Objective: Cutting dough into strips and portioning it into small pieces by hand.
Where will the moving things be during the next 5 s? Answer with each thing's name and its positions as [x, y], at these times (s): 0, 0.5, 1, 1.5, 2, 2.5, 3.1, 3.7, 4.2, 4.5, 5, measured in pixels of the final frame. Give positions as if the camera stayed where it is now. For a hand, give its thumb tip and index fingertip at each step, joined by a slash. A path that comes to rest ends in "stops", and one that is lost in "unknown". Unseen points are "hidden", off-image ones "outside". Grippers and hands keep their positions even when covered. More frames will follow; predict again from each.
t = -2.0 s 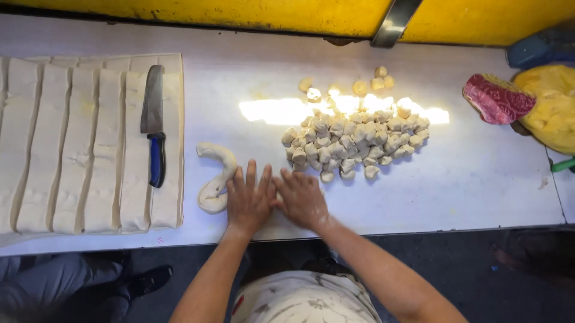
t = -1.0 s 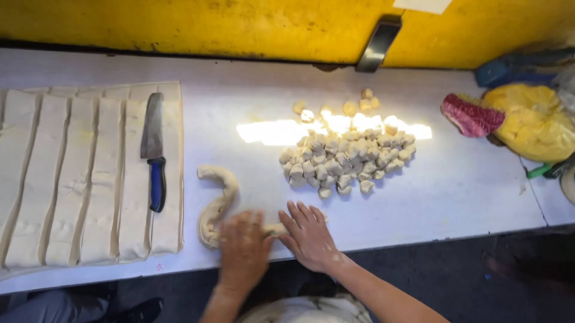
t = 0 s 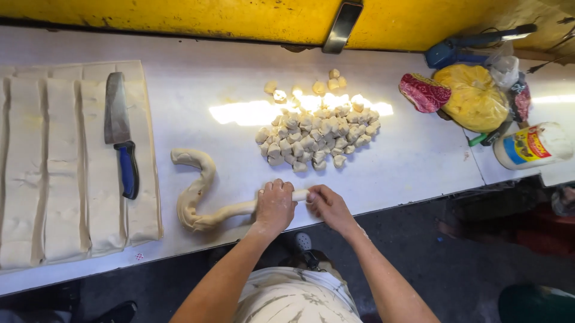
rolled dough rope: [189, 214] [194, 215] [207, 214] [189, 204] [193, 212] [191, 208] [194, 200] [191, 202] [191, 200] [190, 201] [187, 194]
small dough piece: hidden hidden hidden hidden hidden hidden hidden hidden [267, 244] [257, 196] [242, 123]
left hand: [294, 205]/[289, 192] [305, 193]/[300, 195] [304, 199]/[296, 182] [284, 200]/[280, 187] [278, 183]/[278, 178] [282, 186]/[277, 190] [261, 198]/[261, 191] [256, 196]/[250, 189] [256, 181]/[250, 178] [246, 200]/[242, 192] [251, 178]/[241, 173]
right hand: [311, 195]/[309, 193] [300, 174]/[306, 189] [398, 213]/[412, 211] [286, 176]/[287, 188] [292, 182]/[296, 172] [279, 170]/[285, 183] [264, 178]/[266, 192] [271, 164]/[275, 167] [263, 206]/[259, 218] [267, 167]/[265, 175] [252, 221]/[260, 219]

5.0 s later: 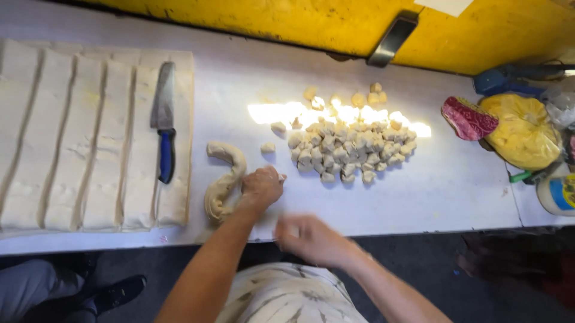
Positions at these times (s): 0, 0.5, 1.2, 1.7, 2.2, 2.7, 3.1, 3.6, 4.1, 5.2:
rolled dough rope: [218, 188] [226, 188] [228, 186] [231, 181] [233, 187] [235, 180] [234, 178] [242, 177] [240, 175] [279, 191]
left hand: [282, 182]/[272, 175] [280, 204]/[279, 201] [266, 210]/[264, 199] [293, 190]/[282, 181] [287, 203]/[284, 201] [270, 202]/[265, 191] [286, 194]/[280, 197] [269, 202]/[267, 189] [273, 183]/[265, 193] [321, 209]/[315, 186]
right hand: [281, 226]/[289, 226] [280, 183]/[283, 195] [267, 190]/[268, 201] [294, 223]/[296, 214] [285, 183]/[285, 194] [299, 165]/[301, 161] [287, 184]/[289, 194] [279, 179]/[277, 183] [277, 229]/[277, 228] [329, 206]/[334, 188]

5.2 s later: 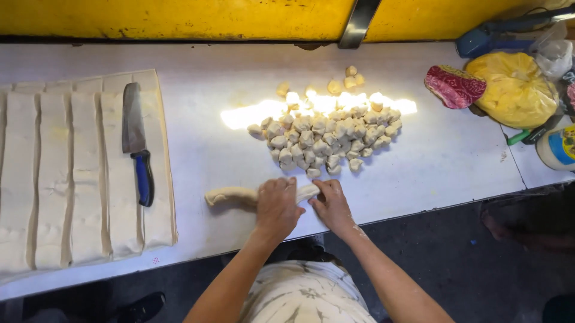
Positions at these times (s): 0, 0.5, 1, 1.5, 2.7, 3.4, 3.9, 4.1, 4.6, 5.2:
rolled dough rope: [256, 196] [254, 200] [255, 197] [248, 199] [239, 195] [234, 193] [231, 195] [231, 195] [221, 199] [226, 204]
left hand: [299, 209]/[289, 186] [311, 198]/[305, 192] [298, 205]/[296, 186] [304, 194]/[297, 193] [273, 195]/[271, 188] [282, 181]/[271, 177] [267, 190]/[265, 187] [270, 180]/[267, 181] [252, 194]/[249, 180] [265, 192]/[254, 176]
right hand: [311, 202]/[312, 183] [307, 177]/[309, 191] [319, 167]/[320, 157] [302, 179]/[307, 189] [301, 166]/[299, 155] [274, 217]/[273, 211] [267, 171]/[270, 181] [274, 193]/[275, 204] [254, 174]/[257, 185] [279, 177]/[277, 162]

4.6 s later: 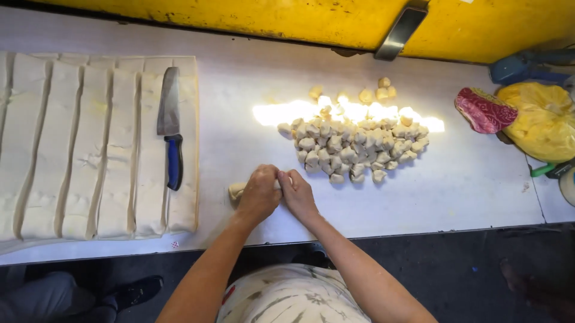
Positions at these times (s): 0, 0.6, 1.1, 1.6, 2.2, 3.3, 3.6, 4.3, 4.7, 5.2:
rolled dough rope: [246, 190] [249, 196] [245, 196] [260, 185] [243, 189] [257, 165] [256, 179] [275, 183] [275, 179] [280, 187]
left hand: [278, 190]/[277, 175] [289, 189]/[280, 172] [283, 181]/[277, 190] [263, 194]/[257, 181] [276, 170]/[266, 180] [263, 165]/[253, 170] [255, 191]/[249, 173] [275, 181]/[270, 189] [268, 193]/[269, 167] [278, 198]/[269, 174]
right hand: [282, 170]/[283, 182] [314, 176]/[314, 161] [279, 171]/[282, 180] [290, 167]/[293, 159] [277, 206]/[271, 212] [271, 246]/[272, 242] [296, 173]/[301, 162] [277, 191]/[276, 195] [284, 172]/[286, 164] [287, 170]/[285, 181]

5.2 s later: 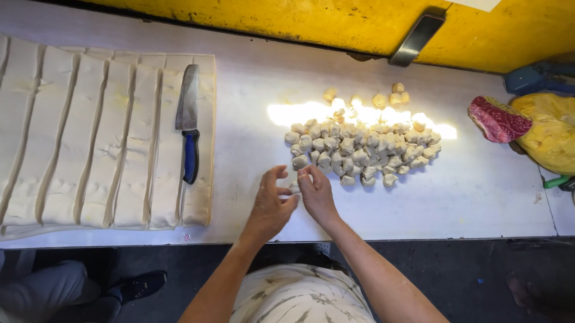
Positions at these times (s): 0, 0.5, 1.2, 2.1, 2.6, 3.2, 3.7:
blue-handled knife: [189, 124] [189, 124] [189, 124] [182, 109] [258, 78] stops
flat dough strip: [201, 150] [201, 150] [201, 150] [201, 150] [201, 150] [200, 146] [217, 207]
left hand: [293, 197]/[285, 174] [270, 183]/[280, 212] [255, 194]/[251, 204] [239, 188]/[232, 184] [208, 157]/[215, 160] [218, 68]/[212, 75] [162, 126]/[181, 107]
right hand: [302, 171]/[299, 182] [273, 183]/[273, 194] [290, 154]/[286, 134] [180, 140]/[180, 109] [247, 89]/[243, 72] [207, 98]/[229, 71] [219, 227]/[206, 194]

